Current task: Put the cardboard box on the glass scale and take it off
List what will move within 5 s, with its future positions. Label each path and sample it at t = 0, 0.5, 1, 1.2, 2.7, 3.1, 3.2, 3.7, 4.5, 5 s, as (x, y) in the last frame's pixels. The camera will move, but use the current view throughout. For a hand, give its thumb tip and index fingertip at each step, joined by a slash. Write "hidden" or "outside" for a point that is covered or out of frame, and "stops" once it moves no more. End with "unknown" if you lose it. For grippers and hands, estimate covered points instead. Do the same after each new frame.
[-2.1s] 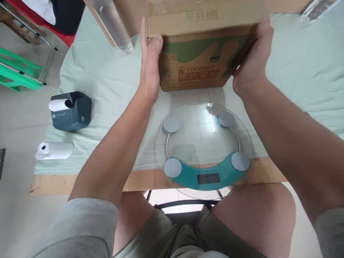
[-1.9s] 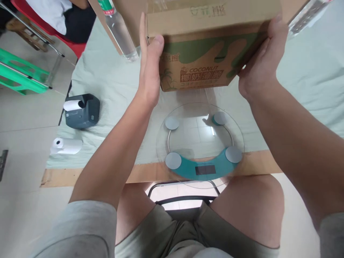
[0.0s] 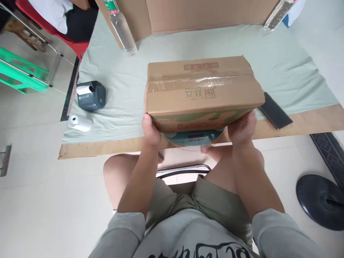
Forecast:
brown and green cardboard box: (202, 95) (202, 91) (202, 92) (203, 92) (189, 11) (186, 32) stops
left hand: (133, 113)/(155, 92) (142, 114)/(157, 100) (143, 117)/(159, 103) (145, 115)/(158, 99) (152, 6)/outside (156, 24)/(162, 17) (162, 27)/(161, 18) (143, 15)/(145, 28) (147, 127)/(135, 136) (144, 121)/(130, 132)
right hand: (255, 109)/(234, 96) (252, 113)/(237, 96) (251, 112)/(234, 98) (251, 112)/(234, 98) outside/(220, 4) (220, 9)/(205, 19) (221, 13)/(207, 25) (229, 22)/(225, 30) (234, 119)/(239, 133) (243, 115)/(248, 130)

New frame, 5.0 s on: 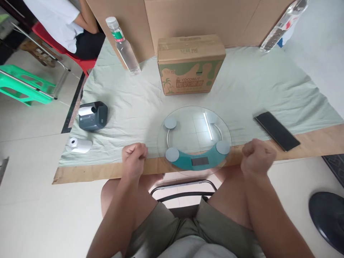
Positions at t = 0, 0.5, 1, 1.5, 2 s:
brown and green cardboard box: (190, 64) (190, 62) (210, 52) (211, 128) (209, 124)
left hand: (147, 147)/(132, 159) (163, 62)/(161, 61) (151, 57)/(164, 60) (159, 162)/(171, 134) (138, 143)/(148, 116)

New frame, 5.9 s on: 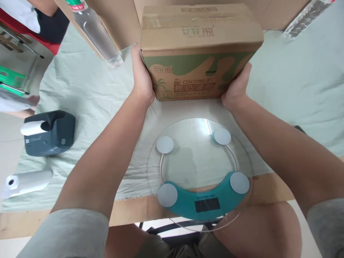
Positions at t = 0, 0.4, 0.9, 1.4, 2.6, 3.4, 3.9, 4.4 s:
brown and green cardboard box: (197, 52) (200, 59) (200, 59) (200, 59) (196, 54) (227, 87) (237, 158) (227, 147)
right hand: (244, 59)/(223, 61) (290, 93)/(276, 99) (287, 180)/(285, 196) (290, 179)/(283, 194) (228, 74)/(232, 59) (275, 135)/(284, 98) (290, 214)/(300, 180) (265, 198)/(270, 173)

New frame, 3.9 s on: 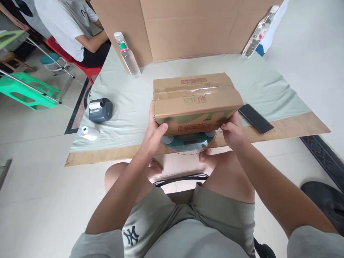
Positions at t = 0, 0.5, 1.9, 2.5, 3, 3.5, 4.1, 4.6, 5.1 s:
brown and green cardboard box: (195, 105) (195, 106) (198, 106) (198, 106) (199, 104) (196, 73) (181, 68) stops
left hand: (167, 125)/(167, 104) (164, 127)/(165, 111) (151, 139)/(142, 145) (152, 137)/(143, 145) (164, 129)/(164, 111) unknown
right hand: (222, 129)/(222, 112) (216, 131)/(216, 117) (222, 128)/(222, 136) (222, 126)/(223, 134) (230, 112)/(217, 108) (223, 74)/(209, 72) (202, 63)/(197, 65) (222, 79)/(219, 83) (222, 126)/(228, 138)

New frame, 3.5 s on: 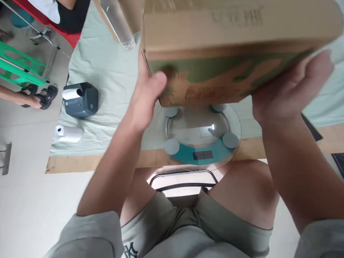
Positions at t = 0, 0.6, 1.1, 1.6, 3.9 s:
brown and green cardboard box: (231, 44) (199, 36) (203, 31) (203, 31) hidden
right hand: (320, 49)/(270, 43) (241, 23)/(227, 30) (274, 59)/(265, 67) (254, 138)/(260, 157) outside/(289, 97)

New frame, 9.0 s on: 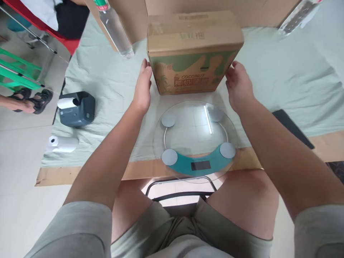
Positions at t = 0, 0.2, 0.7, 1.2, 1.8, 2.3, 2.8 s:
left hand: (150, 66)/(155, 71) (143, 109)/(135, 121) (148, 150)/(135, 160) (151, 150)/(136, 159) (151, 150)/(135, 159) (133, 136)/(118, 150) (144, 50)/(156, 50)
right hand: (235, 65)/(231, 69) (277, 101)/(275, 117) (256, 135)/(260, 150) (267, 128)/(270, 145) (263, 124)/(267, 141) (268, 121)/(272, 141) (240, 48)/(225, 53)

